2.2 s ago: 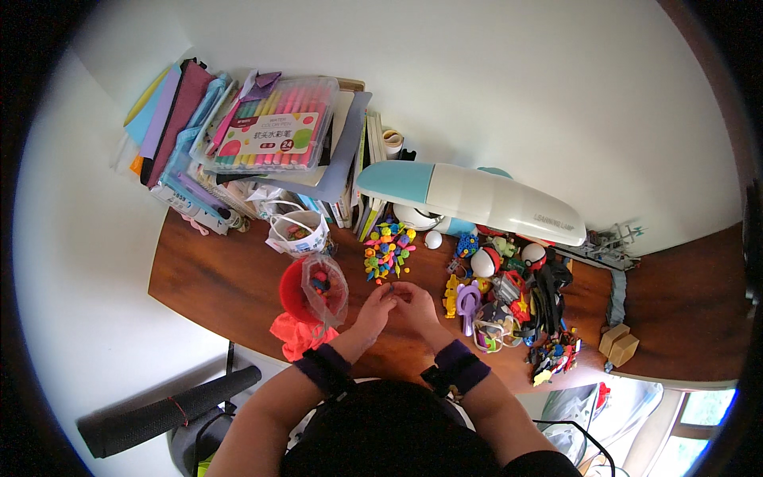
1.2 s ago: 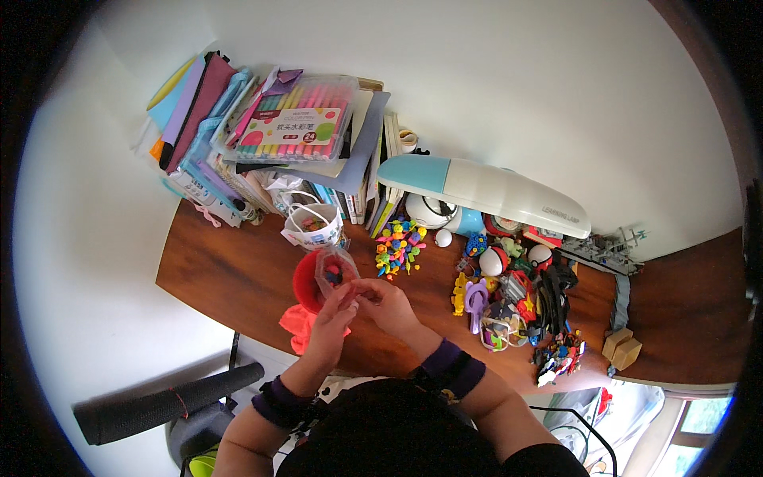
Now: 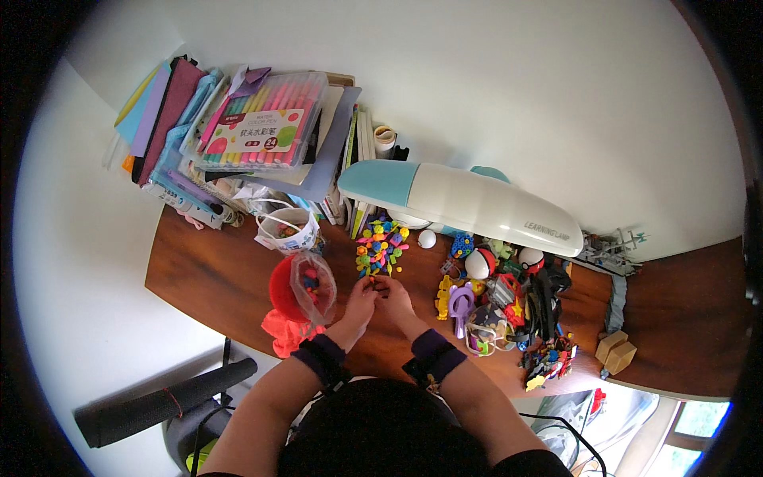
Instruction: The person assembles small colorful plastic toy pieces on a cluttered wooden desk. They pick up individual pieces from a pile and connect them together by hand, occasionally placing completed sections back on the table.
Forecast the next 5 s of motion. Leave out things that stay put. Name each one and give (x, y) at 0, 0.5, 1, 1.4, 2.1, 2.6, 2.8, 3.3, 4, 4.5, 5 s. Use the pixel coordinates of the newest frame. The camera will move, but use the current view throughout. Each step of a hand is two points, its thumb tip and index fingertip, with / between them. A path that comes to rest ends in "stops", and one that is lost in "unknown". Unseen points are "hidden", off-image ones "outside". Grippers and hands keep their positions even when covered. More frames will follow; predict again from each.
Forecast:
handful of colorful plastic toy pieces: (377, 285) (387, 297) (329, 299) hidden hidden hidden hidden hidden hidden hidden hidden
handful of colorful plastic toy pieces: hidden hidden hidden hidden (377, 264) (370, 266) (371, 274) (376, 280) (325, 294) hidden hidden
left hand: (375, 291)/(375, 277) (388, 303)/(386, 286) (327, 313)/(323, 290) (339, 319)/(335, 294) (376, 278)/(369, 261) (374, 279)/(366, 265) (376, 283)/(370, 268) (378, 288)/(379, 276) (323, 310)/(319, 287) (348, 310)/(350, 288) (384, 278)/(377, 260)
right hand: (375, 297)/(377, 278) (388, 301)/(385, 287) (336, 304)/(330, 287) (348, 310)/(346, 294) (382, 270)/(384, 252) (380, 263)/(377, 250) (382, 271)/(379, 259) (381, 280)/(384, 270) (330, 301)/(331, 288) (356, 293)/(357, 281) (385, 280)/(388, 260)

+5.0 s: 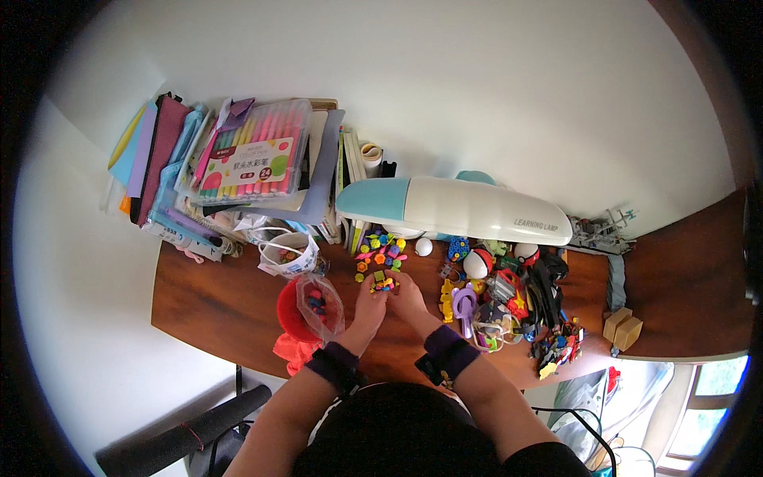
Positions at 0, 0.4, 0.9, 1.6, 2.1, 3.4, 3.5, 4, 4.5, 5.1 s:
handful of colorful plastic toy pieces: (384, 283) (385, 282) (378, 292) (325, 309) hidden hidden hidden hidden hidden hidden
left hand: (387, 290)/(377, 274) (388, 288)/(378, 271) (381, 304)/(368, 277) (344, 331)/(328, 306) (357, 327)/(342, 299) (375, 295)/(372, 281) (375, 295)/(371, 282) (377, 296)/(374, 283) (375, 314)/(365, 286) (344, 336)/(337, 308)
right hand: (387, 292)/(388, 272) (386, 292)/(387, 274) (373, 301)/(372, 278) (338, 325)/(330, 307) (353, 319)/(351, 299) (374, 296)/(369, 279) (374, 297)/(371, 281) (377, 302)/(374, 286) (367, 306)/(364, 284) (348, 321)/(344, 303)

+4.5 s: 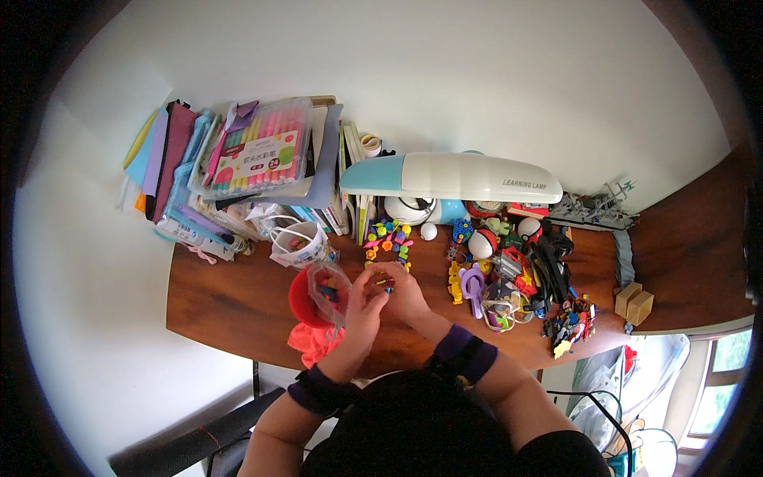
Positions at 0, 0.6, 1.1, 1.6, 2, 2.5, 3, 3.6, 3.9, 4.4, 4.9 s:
handful of colorful plastic toy pieces: hidden hidden hidden (402, 287) (403, 289) (402, 287) (351, 301) hidden hidden hidden hidden
left hand: (385, 295)/(374, 269) (356, 318)/(347, 292) (401, 305)/(394, 290) (408, 294)/(401, 281) (405, 296)/(403, 284) (407, 295)/(401, 274) (355, 318)/(344, 289) (381, 308)/(376, 286) (391, 305)/(385, 287) (398, 300)/(394, 287) (405, 298)/(405, 283)
right hand: (377, 289)/(372, 267) (359, 305)/(354, 286) (409, 295)/(409, 280) (407, 296)/(407, 283) (406, 299)/(405, 287) (398, 293)/(397, 277) (351, 306)/(345, 290) (383, 300)/(380, 284) (402, 303)/(402, 289) (397, 301)/(396, 288) (406, 299)/(402, 287)

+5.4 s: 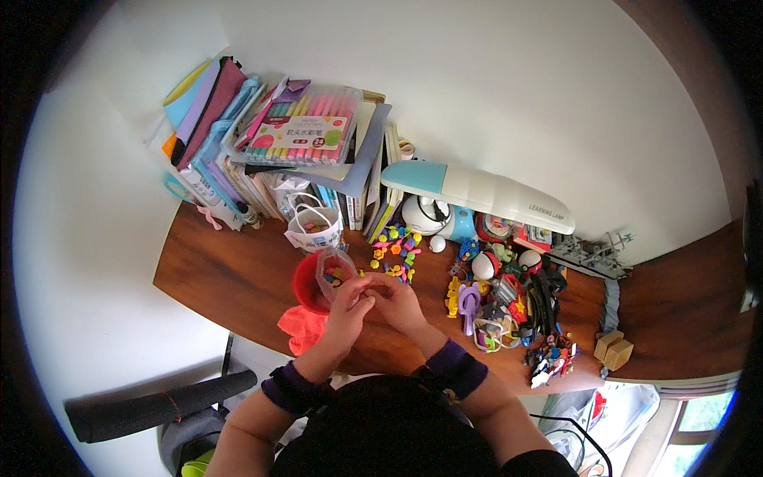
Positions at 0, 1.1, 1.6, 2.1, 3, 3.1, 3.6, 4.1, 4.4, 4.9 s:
handful of colorful plastic toy pieces: hidden (388, 291) (390, 293) (390, 298) (347, 289) (340, 290) hidden hidden hidden hidden
left hand: (369, 299)/(369, 278) (391, 307)/(390, 290) (393, 303)/(388, 288) (394, 306)/(394, 307) (352, 305)/(350, 287) (348, 304)/(344, 286) (384, 303)/(381, 281) (384, 303)/(376, 288) (381, 303)/(377, 291) (395, 306)/(396, 285)
right hand: (371, 294)/(369, 278) (392, 306)/(393, 292) (389, 305)/(389, 291) (391, 310)/(393, 301) (355, 299)/(351, 285) (352, 301)/(348, 287) (392, 294)/(391, 283) (382, 304)/(383, 293) (381, 304)/(381, 294) (386, 303)/(384, 288)

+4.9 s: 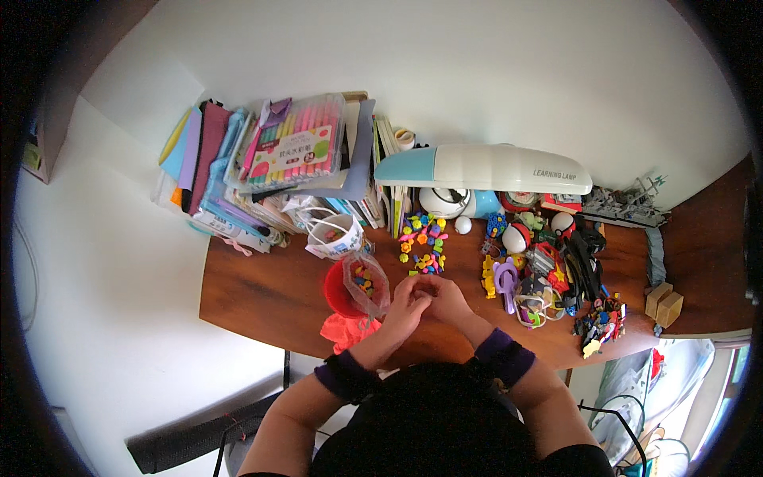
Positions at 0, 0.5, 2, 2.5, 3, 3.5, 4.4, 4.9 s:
handful of colorful plastic toy pieces: (421, 289) (370, 286) hidden hidden hidden hidden hidden hidden
handful of colorful plastic toy pieces: hidden hidden (426, 278) (414, 276) (365, 283) hidden hidden hidden
left hand: (427, 298)/(425, 276) (371, 306)/(365, 284) (425, 286)/(422, 275) (412, 289)/(413, 273) (357, 299)/(354, 280) (393, 291)/(394, 274) (435, 264)/(434, 257) (434, 262)/(433, 256)
right hand: (419, 296)/(415, 281) (385, 296)/(380, 279) (428, 293)/(430, 281) (418, 291)/(417, 273) (376, 300)/(371, 279) (401, 295)/(397, 278) (433, 275)/(437, 265) (432, 272)/(437, 266)

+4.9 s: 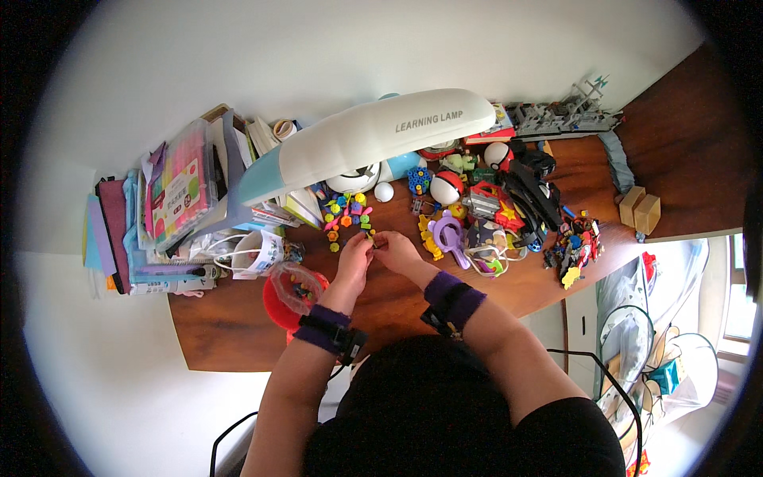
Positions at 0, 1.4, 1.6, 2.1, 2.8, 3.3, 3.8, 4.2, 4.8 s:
handful of colorful plastic toy pieces: (372, 240) (303, 293) hidden hidden hidden hidden hidden hidden hidden
small lime green toy piece: hidden (347, 262) (347, 262) (347, 262) (348, 261) (348, 253) (301, 283) (299, 292) hidden
left hand: (368, 240)/(367, 233) (300, 311)/(298, 290) (308, 306)/(306, 284) (350, 277)/(344, 261) (347, 263)/(351, 266) (348, 258)/(353, 249) (298, 299)/(304, 279) (298, 311)/(302, 295) (346, 273)/(343, 257)
right hand: (371, 250)/(375, 241) (317, 304)/(309, 290) (323, 297)/(313, 283) (363, 267)/(360, 251) (357, 278)/(356, 263) (360, 271)/(355, 256) (321, 295)/(310, 278) (319, 309)/(308, 291) (361, 272)/(355, 255)

